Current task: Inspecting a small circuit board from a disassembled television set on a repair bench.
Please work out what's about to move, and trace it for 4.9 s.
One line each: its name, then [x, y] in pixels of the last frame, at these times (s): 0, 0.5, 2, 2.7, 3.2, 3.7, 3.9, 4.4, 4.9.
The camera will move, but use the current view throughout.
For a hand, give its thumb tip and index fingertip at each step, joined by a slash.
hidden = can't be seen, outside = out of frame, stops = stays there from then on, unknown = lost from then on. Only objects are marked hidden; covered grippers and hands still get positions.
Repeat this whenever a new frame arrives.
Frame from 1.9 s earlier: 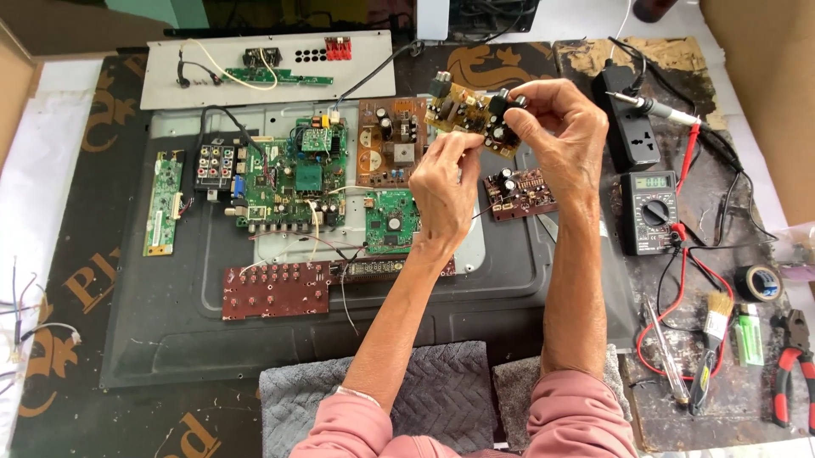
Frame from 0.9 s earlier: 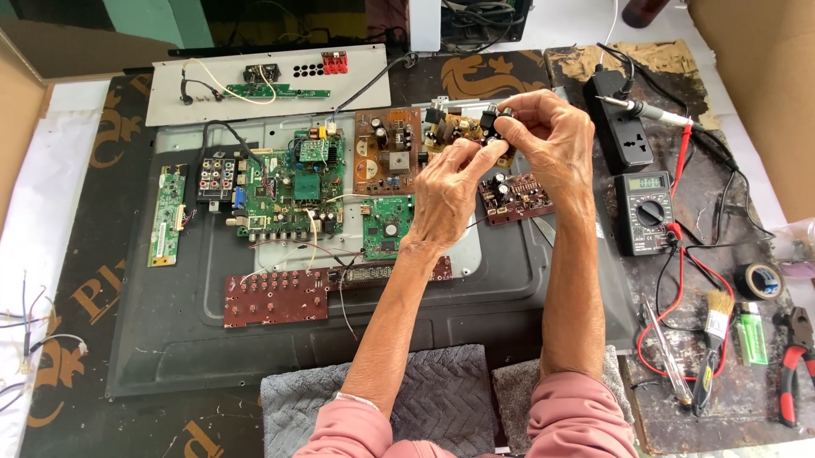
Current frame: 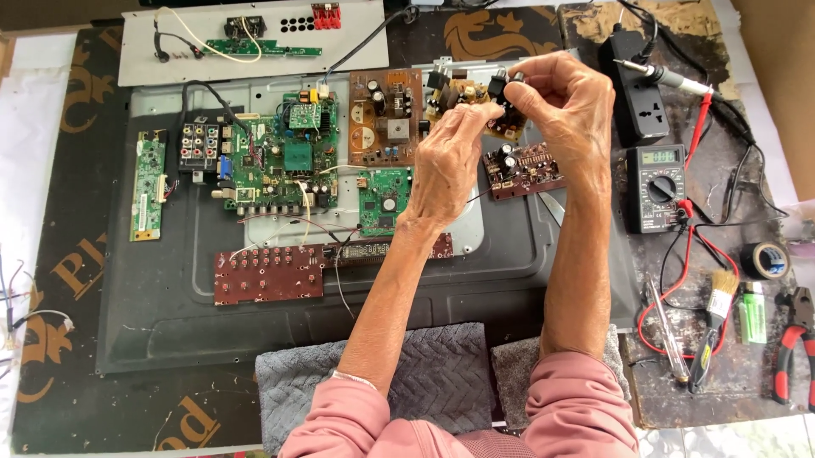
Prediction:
small yellow-brown circuit board with capacitors: [476, 102] [475, 102] [474, 102] [477, 101] [481, 97] [478, 98] [478, 97] [475, 87] [471, 81]
left hand: [476, 128]/[497, 107] [478, 121]/[483, 112] [479, 125]/[481, 122] [477, 119]/[484, 123] [475, 122]/[490, 116] [487, 121]/[486, 126] [488, 120]/[487, 124] [486, 118]/[481, 106] [480, 115]/[475, 103]
right hand: [508, 86]/[510, 78] [507, 89]/[508, 78] [505, 91]/[509, 79] [509, 90]/[511, 80] [512, 81]/[518, 73] [507, 84]/[515, 73] [504, 80]/[519, 82] [508, 76]/[524, 71] [508, 71]/[523, 62]

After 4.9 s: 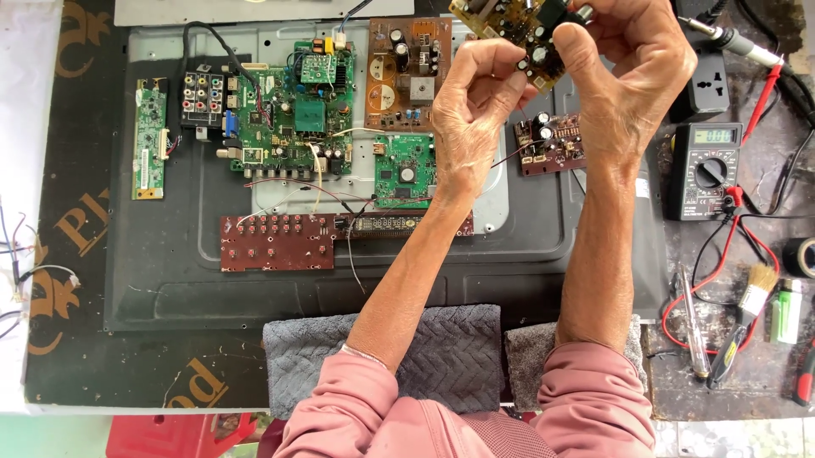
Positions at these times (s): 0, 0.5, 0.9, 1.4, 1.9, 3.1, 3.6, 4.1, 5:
small yellow-brown circuit board with capacitors: [517, 32] [517, 31] [528, 31] [526, 35] [520, 41] [510, 42] [508, 40] [503, 39] [493, 34]
left hand: [522, 75]/[518, 60] [514, 73]/[520, 57] [519, 84]/[532, 52] [534, 82]/[525, 55] [515, 87]/[513, 51] [496, 91]/[499, 61] [492, 80]/[490, 61] [485, 78]/[483, 58] [481, 81]/[474, 56]
right hand: [565, 21]/[584, 9] [567, 23]/[585, 8] [581, 13]/[598, 25] [575, 18]/[589, 21] [557, 19]/[577, 26] [543, 23]/[562, 26] [539, 23]/[558, 24] [530, 31]/[557, 26] [526, 30]/[547, 16]

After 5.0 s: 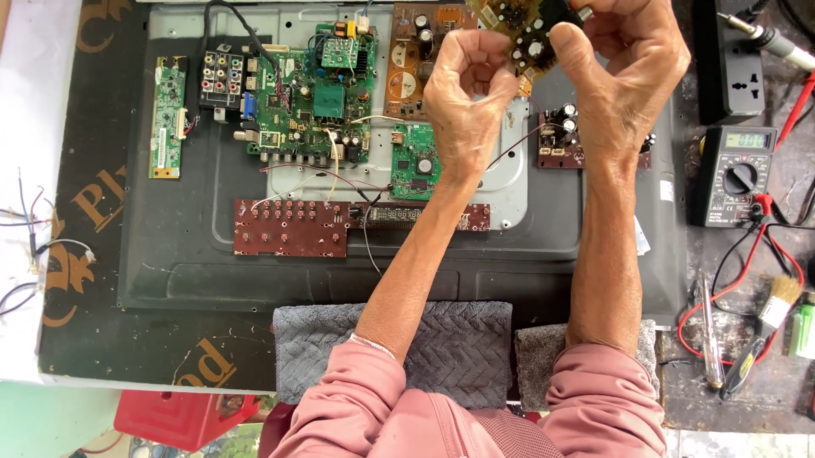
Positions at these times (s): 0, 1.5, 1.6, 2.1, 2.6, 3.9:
small yellow-brown circuit board with capacitors: [526, 25] [543, 27] [545, 28] [554, 29] [541, 29] [549, 36]
left hand: [509, 74]/[503, 48] [519, 55]/[527, 45] [521, 56]/[530, 46] [541, 65]/[534, 54] [519, 62]/[518, 54] [523, 69]/[525, 66]
right hand: [562, 22]/[585, 8] [589, 11]/[602, 16] [592, 9]/[601, 7] [594, 1]/[602, 2] [571, 15]/[598, 16] [586, 8]/[599, 9]

